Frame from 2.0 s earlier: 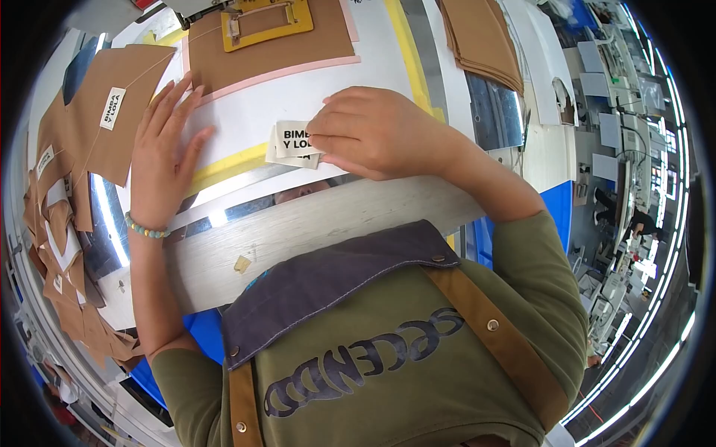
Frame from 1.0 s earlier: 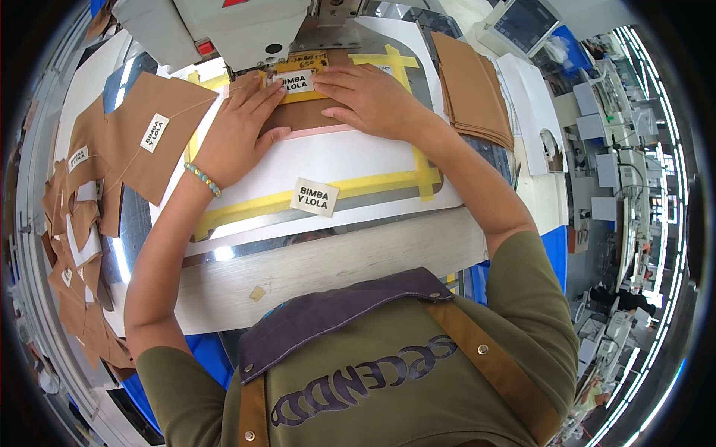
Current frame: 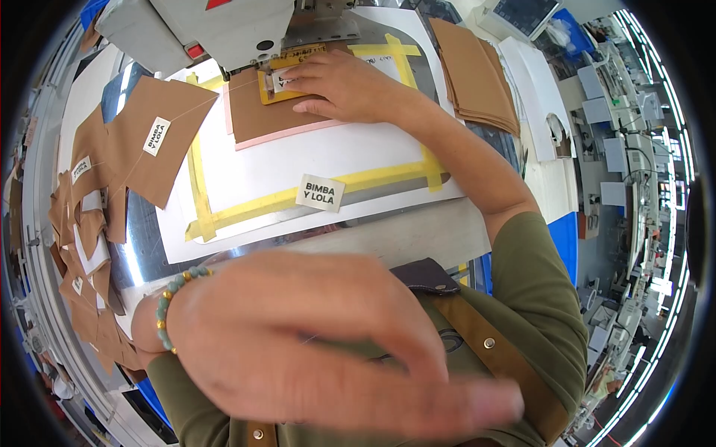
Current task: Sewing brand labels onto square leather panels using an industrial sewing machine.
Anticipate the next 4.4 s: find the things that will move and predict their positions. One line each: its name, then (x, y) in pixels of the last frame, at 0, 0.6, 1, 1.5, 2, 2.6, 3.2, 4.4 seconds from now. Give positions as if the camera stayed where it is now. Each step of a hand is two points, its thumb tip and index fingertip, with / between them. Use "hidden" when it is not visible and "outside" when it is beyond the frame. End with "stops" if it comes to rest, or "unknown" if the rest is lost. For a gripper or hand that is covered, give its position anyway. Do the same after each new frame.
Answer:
cream BIMBA Y LOLA label: (283, 79) (288, 65) (291, 62) (286, 64) (284, 67) (283, 66) (276, 64) (220, 84)
brown leather panel: (280, 107) (280, 107) (280, 107) (280, 107) (280, 107) (280, 107) (323, 73) (217, 92)
left hand: (356, 421)/(417, 436) (311, 398)/(338, 431) (232, 141)/(244, 111) (259, 112)/(267, 75) (271, 103)/(285, 73) (274, 100)/(288, 72) (244, 106)/(235, 71) (172, 131)/(180, 119)
right hand: (297, 108)/(290, 89) (295, 92)/(291, 72) (331, 76)/(327, 51) (388, 41)/(386, 31) (406, 38)/(402, 28) (411, 36)/(406, 27) (356, 79)/(351, 64) (379, 120)/(384, 111)

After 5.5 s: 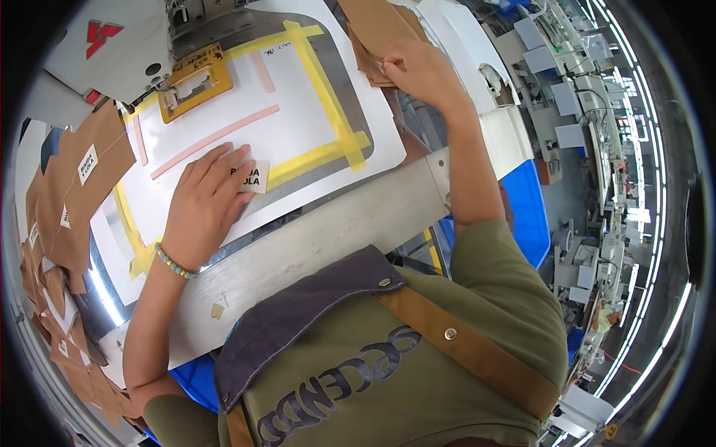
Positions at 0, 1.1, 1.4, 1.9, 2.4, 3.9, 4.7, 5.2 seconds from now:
brown leather panel: (383, 34) (372, 23) (350, 7) (223, 92) (197, 110) stops
left hand: (240, 199)/(249, 163) (116, 188)/(113, 161) (141, 178)/(139, 148) (188, 154)/(192, 135) (149, 169)/(152, 141) (179, 192)/(166, 152) (167, 189)/(149, 150) (177, 191)/(158, 155)
right hand: (387, 67)/(393, 64) (379, 40)/(375, 41) (319, 46)/(314, 34) (234, 138)/(224, 131) (263, 133)/(253, 94) (285, 128)/(267, 89) (285, 131)/(260, 91) (289, 130)/(265, 99)

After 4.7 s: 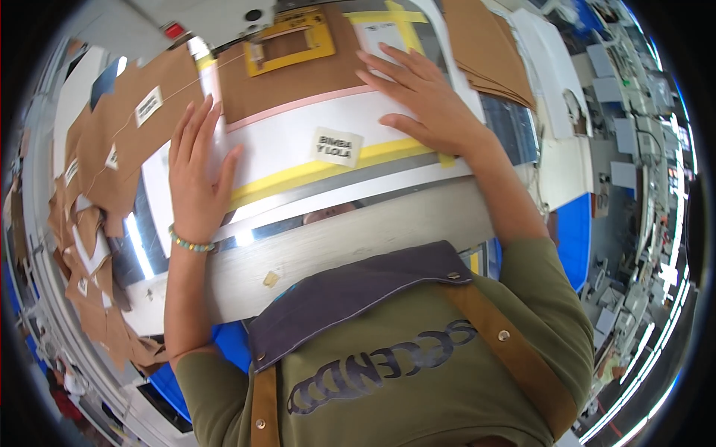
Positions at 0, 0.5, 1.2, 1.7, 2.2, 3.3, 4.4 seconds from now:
cream BIMBA Y LOLA label: (336, 146) (336, 146) (329, 144) (302, 124) (281, 50) (280, 50) (265, 53)
left hand: (237, 151)/(224, 107) (247, 156)/(232, 114) (243, 155)/(239, 113) (279, 138)/(285, 125) (270, 107)/(269, 65) (267, 96)/(265, 65) outside
right hand: (379, 118)/(359, 72) (383, 118)/(361, 80) (356, 162)/(348, 147) (326, 129)/(326, 118) (313, 59)/(300, 53) (308, 66)/(303, 52) (310, 61)/(280, 62)

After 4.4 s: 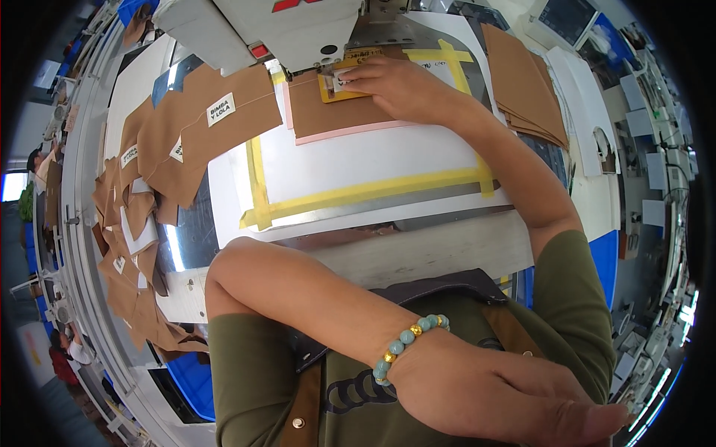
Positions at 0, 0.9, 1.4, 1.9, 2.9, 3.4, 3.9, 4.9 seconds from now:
cream BIMBA Y LOLA label: (345, 80) (367, 65) (328, 82) (324, 85) (318, 78) (315, 75) (354, 81) (247, 111)
brown leather panel: (341, 108) (341, 108) (341, 108) (341, 108) (341, 108) (331, 96) (357, 103) (254, 117)
brown leather panel: (174, 160) (174, 160) (174, 160) (174, 160) (174, 160) (174, 160) (174, 160) (153, 177)
left hand: (588, 415)/outside (312, 171)/(331, 144) (316, 118)/(321, 88) (317, 119)/(329, 91) (303, 102)/(307, 76) (264, 122)/(266, 88) (310, 114)/(311, 94) (139, 198)/(129, 203)
right hand: (376, 91)/(348, 88) (432, 65)/(416, 53) (451, 56)/(441, 47) unknown

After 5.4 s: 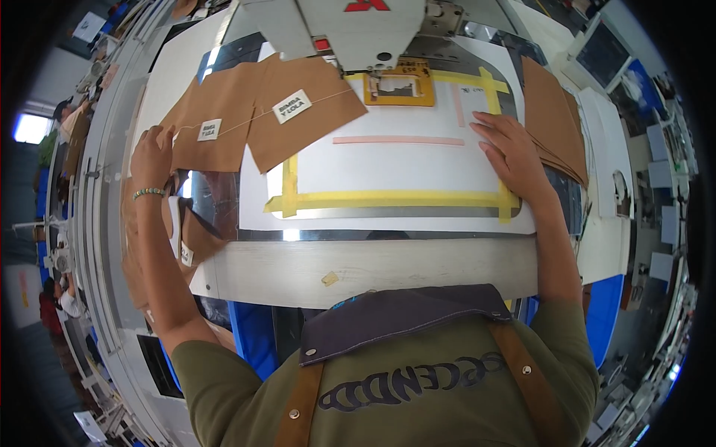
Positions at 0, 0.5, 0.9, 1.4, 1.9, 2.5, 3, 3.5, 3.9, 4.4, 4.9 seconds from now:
stack of cream brand labels: hidden hidden hidden hidden hidden (613, 175) (627, 160) (432, 146) (397, 138) (407, 158) (405, 166)
left hand: (175, 139)/(160, 142) (230, 107)/(222, 86) (240, 98)/(235, 79) (278, 103)/(279, 75) (264, 102)/(263, 80) (267, 105)/(267, 84) (245, 103)/(248, 92) (388, 136)/(408, 133) (399, 149)/(388, 120) (390, 174)/(380, 146) (388, 188)/(399, 130)
right hand: (487, 146)/(479, 127) (469, 143)/(462, 130) (613, 205)/(613, 196) (622, 287)/(625, 282) (614, 188)/(618, 180) (614, 187)/(617, 184) (630, 167)/(633, 165) (463, 149)/(462, 136) (433, 156)/(436, 124) (419, 173)/(417, 145) (417, 191)/(418, 160)

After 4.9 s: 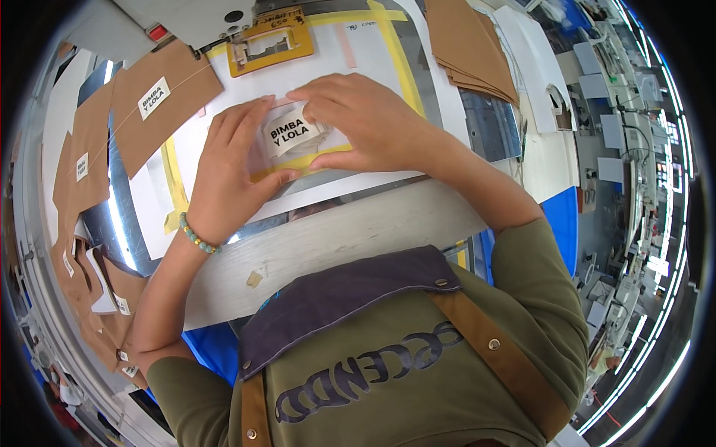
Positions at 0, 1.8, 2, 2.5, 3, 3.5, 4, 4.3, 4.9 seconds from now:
brown leather panel: (468, 42) (407, 22) (400, 13) (383, 15) (343, 39) (365, 22) (321, 29) (271, 31) (268, 70)
brown leather panel: hidden hidden hidden hidden hidden (439, 18) (423, 14) (396, 19) (427, 33)
left hand: (281, 164)/(273, 95) (317, 95)/(334, 59) (366, 70)/(387, 43) (338, 45)/(340, 42) (288, 81)/(300, 72) (310, 77)/(317, 70) (277, 95)/(285, 84) (313, 69)/(323, 60) (191, 123)/(196, 101)
right hand: (315, 158)/(306, 122) (381, 66)/(369, 58) (390, 74)/(379, 61) (472, 49)/(460, 28) (408, 90)/(378, 62) (421, 67)/(414, 58) (403, 51)/(391, 47) (443, 40)/(435, 36) (338, 92)/(321, 64)

